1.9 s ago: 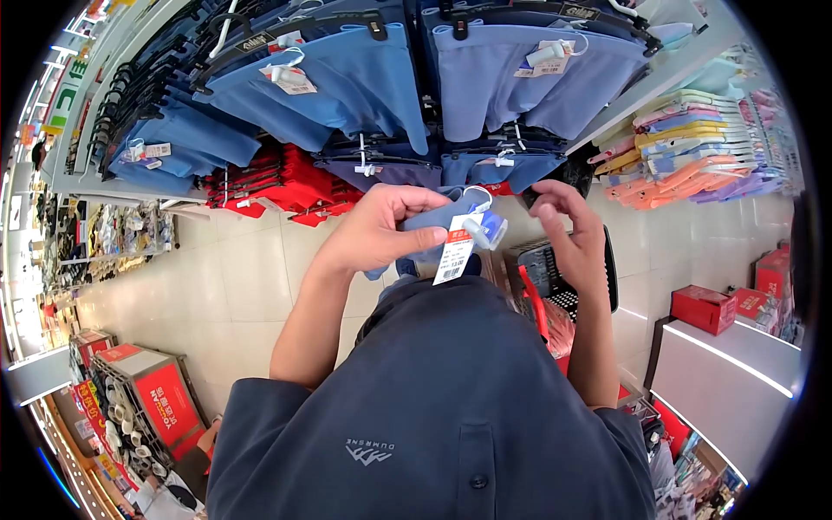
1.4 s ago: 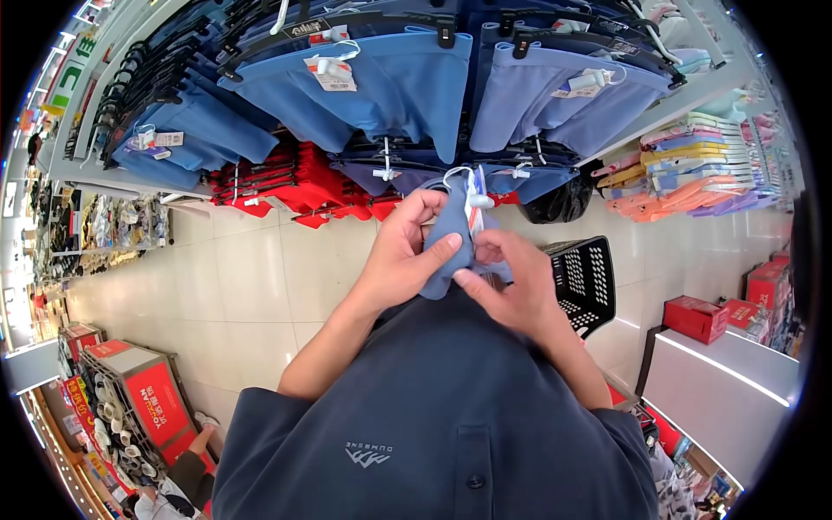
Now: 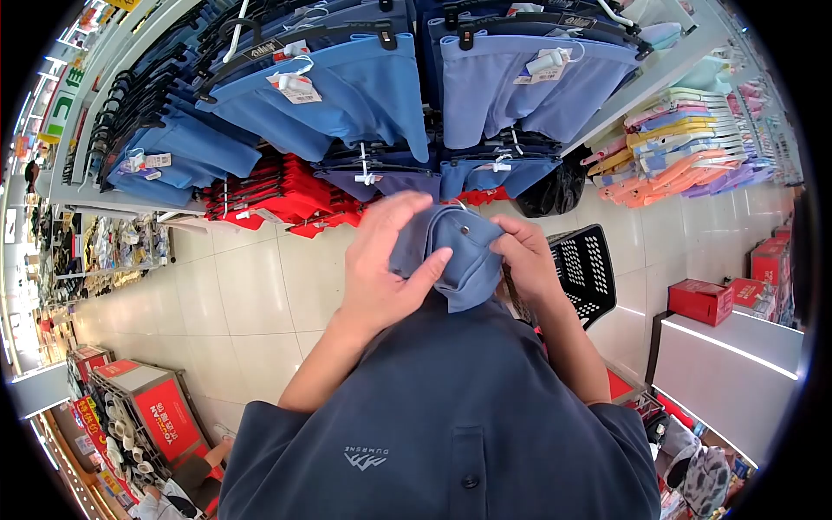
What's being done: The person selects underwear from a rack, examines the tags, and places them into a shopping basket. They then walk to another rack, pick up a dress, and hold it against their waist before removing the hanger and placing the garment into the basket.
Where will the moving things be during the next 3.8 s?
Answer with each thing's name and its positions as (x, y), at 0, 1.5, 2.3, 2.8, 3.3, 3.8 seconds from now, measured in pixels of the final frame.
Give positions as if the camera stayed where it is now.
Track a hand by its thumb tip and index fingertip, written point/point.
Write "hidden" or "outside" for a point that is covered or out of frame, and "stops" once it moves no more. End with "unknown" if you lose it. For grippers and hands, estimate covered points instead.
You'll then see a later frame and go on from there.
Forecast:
blue underwear with tags: (455, 253) (374, 255) (317, 250) (337, 305) (368, 307) (295, 312)
left hand: (439, 240)/(427, 195) (320, 246)/(312, 222) (343, 273)/(347, 262) (274, 287)/(276, 280) (344, 345)/(354, 272) (239, 303)/(263, 284)
right hand: (495, 245)/(475, 238) (409, 260)/(383, 239) (382, 247)/(359, 220) (418, 307)/(409, 300) (389, 281)/(367, 269) (350, 298)/(344, 281)

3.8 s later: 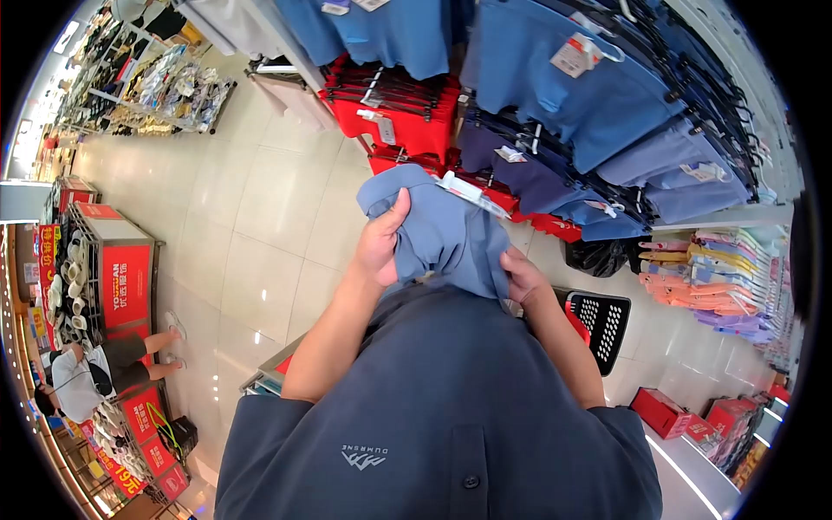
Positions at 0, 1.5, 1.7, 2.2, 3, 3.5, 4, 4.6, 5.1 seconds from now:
blue underwear with tags: (439, 234) (276, 173) (265, 145) (272, 114) (252, 143) (273, 168) (385, 233) (535, 301) (663, 318)
left hand: (397, 189)/(435, 186) (234, 167)/(239, 155) (225, 137)/(229, 128) (218, 109)/(232, 102) (198, 141)/(223, 125) (249, 146)/(267, 166) (385, 180)/(389, 187) (562, 256)/(565, 251) (678, 274)/(680, 276)
right hand: (504, 249)/(480, 231) (301, 167)/(292, 140) (299, 139)/(286, 106) (332, 103)/(318, 95) (251, 129)/(256, 119) (325, 180)/(335, 151) (402, 304)/(409, 291) (567, 354)/(571, 350) (680, 355)/(684, 355)

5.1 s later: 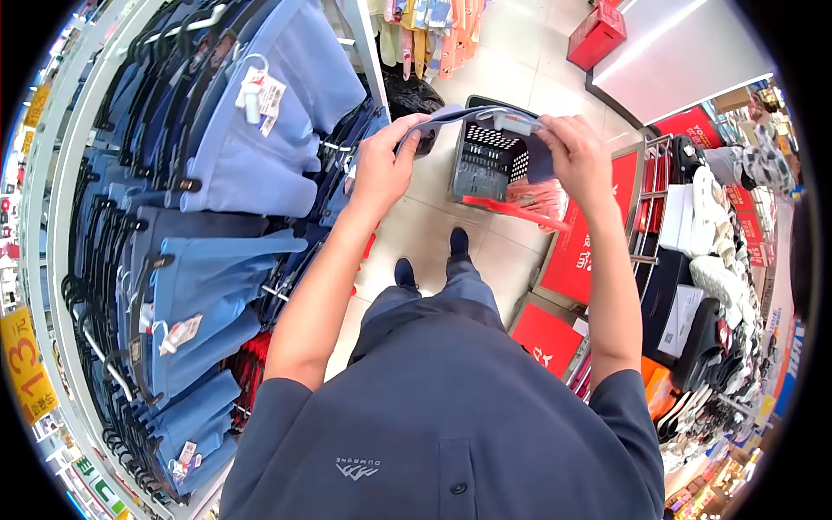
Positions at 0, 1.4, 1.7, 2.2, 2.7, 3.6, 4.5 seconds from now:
blue underwear with tags: (487, 122) (487, 40) stops
black shopping basket with red handle: (501, 159) (506, 137) (512, 121) (519, 94) (526, 66) (532, 26) (536, 13)
pink patterned pajama top: (537, 201) (537, 201) (537, 201) (537, 201) (537, 201) (537, 201) (562, 39)
left hand: (420, 131)/(424, 120) (413, 210)/(412, 214) (415, 254)/(414, 257) (428, 95)/(426, 95) outside outside (531, 14)/(525, 15)
right hand: (545, 131)/(546, 121) (531, 174)/(536, 177) (536, 146)/(540, 149) (543, 106)/(547, 110) (553, 72)/(553, 76) (555, 27)/(554, 30) (578, 42)/(581, 40)

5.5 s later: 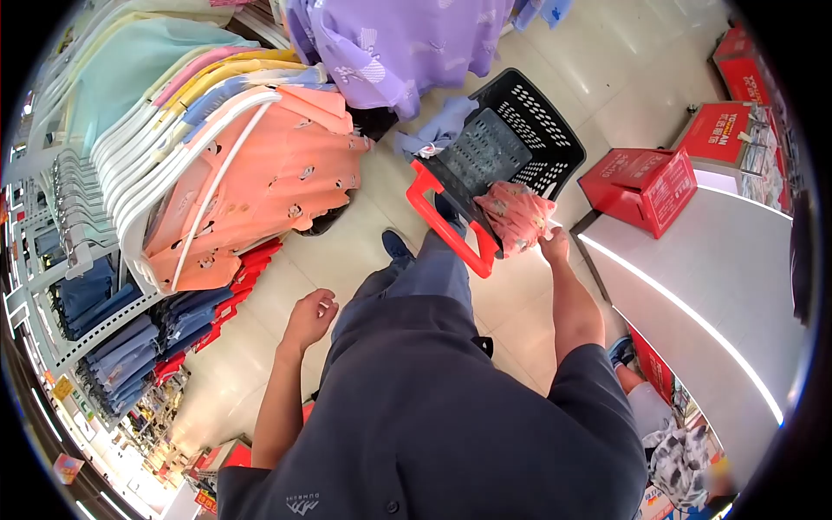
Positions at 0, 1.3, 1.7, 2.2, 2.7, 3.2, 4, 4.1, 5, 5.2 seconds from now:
black shopping basket with red handle: (501, 153) (501, 153) (501, 153) (501, 153) (501, 153) (501, 153) (489, 171) (492, 167) (414, 216) (414, 216)
pink patterned pajama top: (517, 214) (425, 250) (378, 237) (392, 243) (299, 333) (292, 365) (299, 391) (301, 393) (303, 399) (281, 391)
pink patterned pajama pants: hidden (530, 242) (514, 222) (518, 219) (545, 252) (283, 431) (232, 391) (228, 380) (209, 357) (195, 355)
left hand: (336, 306)/(332, 298) (360, 239)/(393, 220) (362, 241)/(377, 207) (319, 270)/(328, 231) (152, 422)/(135, 370) (205, 465)/(182, 426) (215, 441)/(203, 401) (205, 434)/(197, 392) (146, 423)/(149, 387) (174, 420)/(176, 388)
right hand: (544, 234)/(546, 235) (580, 244)/(581, 232) (509, 244)/(530, 237) (514, 239)/(519, 253) (575, 248)/(573, 256) (373, 486)/(341, 462) (447, 247)/(462, 226) (458, 238)/(470, 230) (246, 334)/(250, 324) (144, 342)/(151, 311)

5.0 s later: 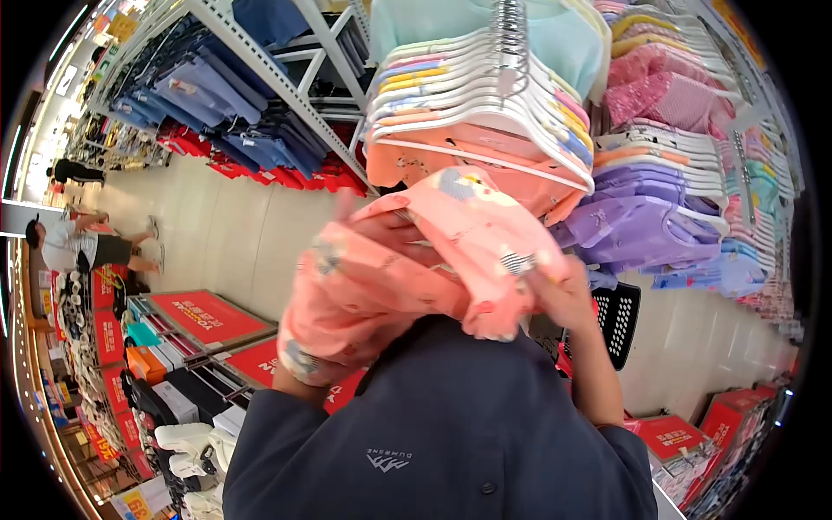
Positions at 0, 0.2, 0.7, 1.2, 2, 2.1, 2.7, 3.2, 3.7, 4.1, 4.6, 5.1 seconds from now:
pink patterned pajama top: (331, 318) (291, 286) (292, 288) (278, 286) (336, 315) (334, 313) (305, 305) (275, 305) (280, 273) (262, 275) (260, 291) (237, 259)
pink patterned pajama pants: (468, 247) (469, 234) (428, 244) (396, 266) (463, 244) (467, 246) (436, 280) (410, 285) (425, 258) (420, 272) (413, 298) (392, 300)
left hand: (376, 200)/(426, 194) (343, 225)/(367, 208) (384, 242)/(409, 216) (376, 263)/(389, 225) (388, 225)/(399, 220) (385, 229)/(397, 225) (404, 280)/(401, 273) (342, 301)/(350, 294) (342, 239)/(358, 230) (332, 294)/(343, 285) (336, 316)/(348, 307) (288, 307)/(286, 308)
right hand: (526, 276)/(516, 270) (532, 206)/(509, 186) (450, 204)/(442, 197) (398, 319)/(411, 248) (551, 260)/(552, 252) (555, 261)/(554, 254) (480, 281)/(463, 265) (481, 337)/(476, 323) (520, 257)/(512, 241) (493, 347)/(482, 334) (470, 363)/(467, 346) (493, 350)/(483, 340)

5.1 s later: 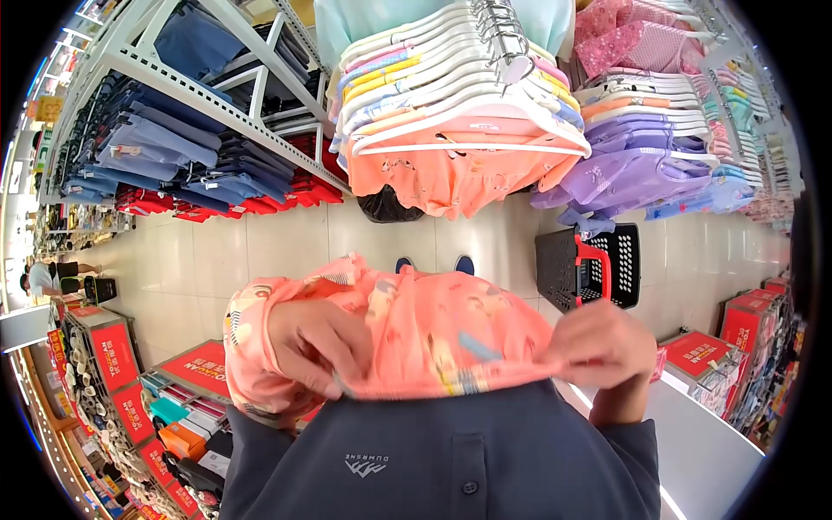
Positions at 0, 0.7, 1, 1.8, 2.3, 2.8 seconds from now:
pink patterned pajama top: (266, 351) (316, 342) (306, 347) (328, 320) (353, 316) (367, 313)
pink patterned pajama pants: (449, 338) (452, 337) (436, 329) (447, 305) (469, 291) (481, 286)
white plastic hanger: (474, 126) (471, 121) (481, 142) (464, 292) (473, 299) (479, 315)
left hand: (344, 383)/(342, 384) (483, 375)/(511, 357) (459, 355)/(493, 341) (393, 281)/(431, 286) (419, 269)/(453, 274) (443, 259)/(473, 267)
right hand: (558, 355)/(547, 348) (509, 119)/(520, 92) (515, 140)/(520, 126) (530, 303)/(535, 281) (554, 299)/(555, 290) (555, 317)/(557, 305)

